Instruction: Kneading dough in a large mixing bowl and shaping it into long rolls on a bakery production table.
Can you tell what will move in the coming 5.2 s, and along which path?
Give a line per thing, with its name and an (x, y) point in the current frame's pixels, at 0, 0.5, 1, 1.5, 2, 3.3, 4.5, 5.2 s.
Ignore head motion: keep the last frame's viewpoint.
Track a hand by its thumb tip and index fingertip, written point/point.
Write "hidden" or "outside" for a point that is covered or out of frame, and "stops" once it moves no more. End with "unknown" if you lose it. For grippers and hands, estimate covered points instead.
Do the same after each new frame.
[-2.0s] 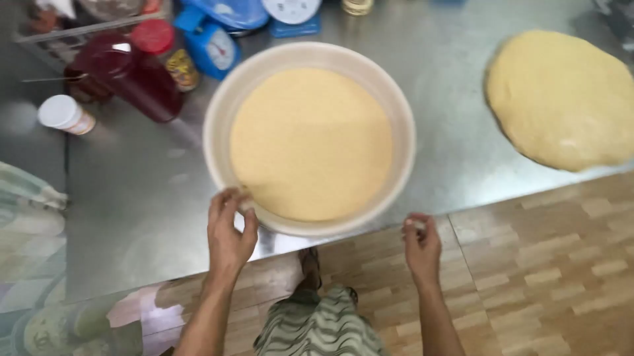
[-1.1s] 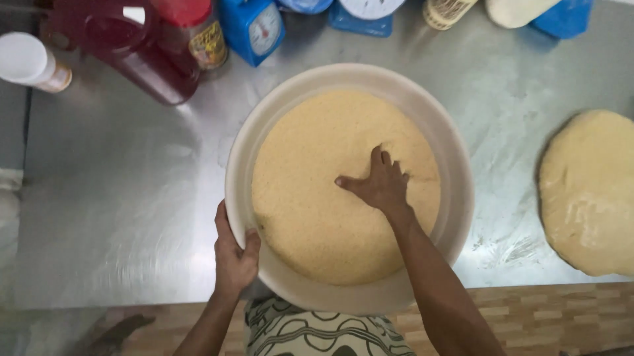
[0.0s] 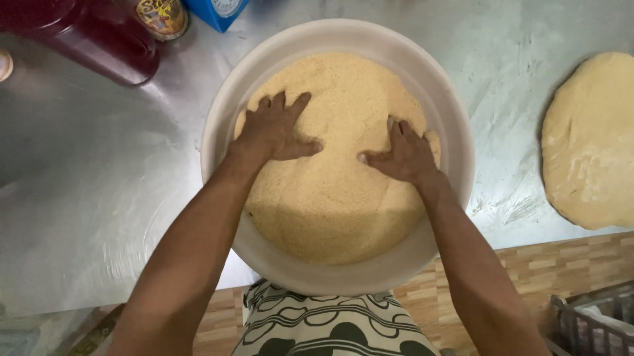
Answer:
left hand: (322, 149)/(308, 95) (361, 212)/(346, 150) (334, 144)/(298, 94) (352, 167)/(313, 119) (372, 146)/(344, 91) (378, 203)/(348, 153) (366, 206)/(320, 172) (336, 212)/(281, 198)
right hand: (358, 156)/(390, 118) (343, 181)/(357, 155) (368, 129)/(395, 115) (359, 129)/(365, 134) (385, 76)/(382, 86) (384, 148)/(370, 146) (364, 157)/(376, 168) (367, 204)/(360, 195)

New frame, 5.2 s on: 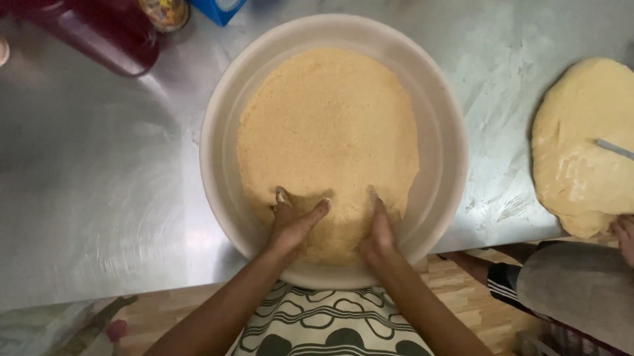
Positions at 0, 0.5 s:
left hand: (330, 202)/(276, 190) (361, 161)/(322, 117)
right hand: (361, 194)/(354, 187) (413, 122)/(400, 112)

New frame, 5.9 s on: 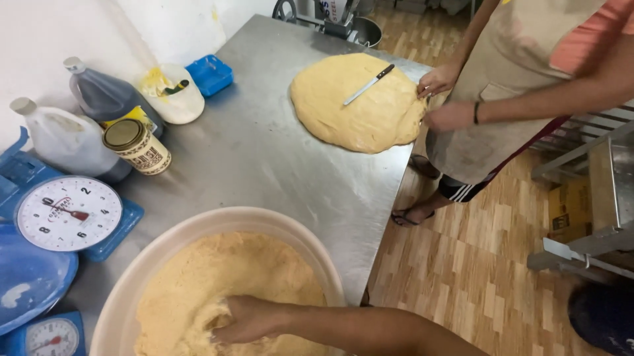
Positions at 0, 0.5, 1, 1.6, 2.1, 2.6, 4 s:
right hand: (209, 336)/(212, 317) (224, 339)/(211, 303) (232, 299)/(227, 294) (242, 234)/(231, 209) outside/(239, 351) (226, 345)/(188, 338) unknown

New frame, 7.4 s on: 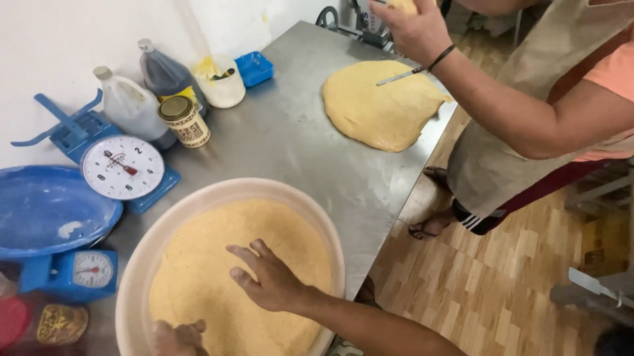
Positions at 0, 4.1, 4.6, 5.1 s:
large beige basin of breadcrumbs: (230, 285) outside outside outside
small strip of dough: hidden (285, 70) (303, 245) (301, 249)
left hand: (200, 323)/(175, 328) (293, 343)/outside outside (332, 287)/(303, 277)
right hand: (236, 272)/(229, 248) (291, 51)/(283, 55) (314, 269)/(304, 263) (323, 235)/(307, 223)

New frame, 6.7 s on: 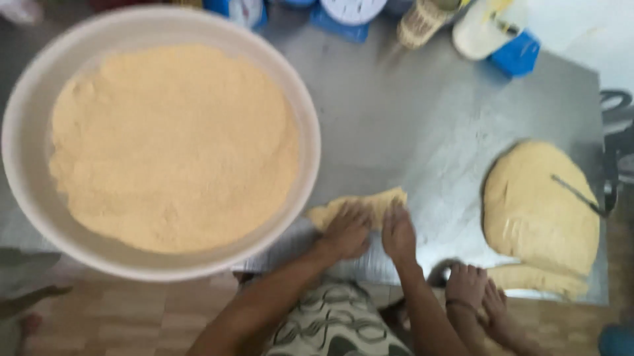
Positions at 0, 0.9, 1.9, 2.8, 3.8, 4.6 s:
small strip of dough: (359, 208) (371, 207) (376, 205) (378, 204) (385, 202) (389, 202)
left hand: (370, 242)/(370, 220) (323, 215)/(319, 209) (339, 216)/(333, 205) (328, 228)/(332, 218) (347, 223)/(349, 190) (355, 223)/(361, 184)
right hand: (388, 212)/(394, 200) (336, 246)/(333, 217) (342, 215)/(352, 213) (335, 234)/(340, 216) (349, 224)/(352, 204) (356, 224)/(360, 206)

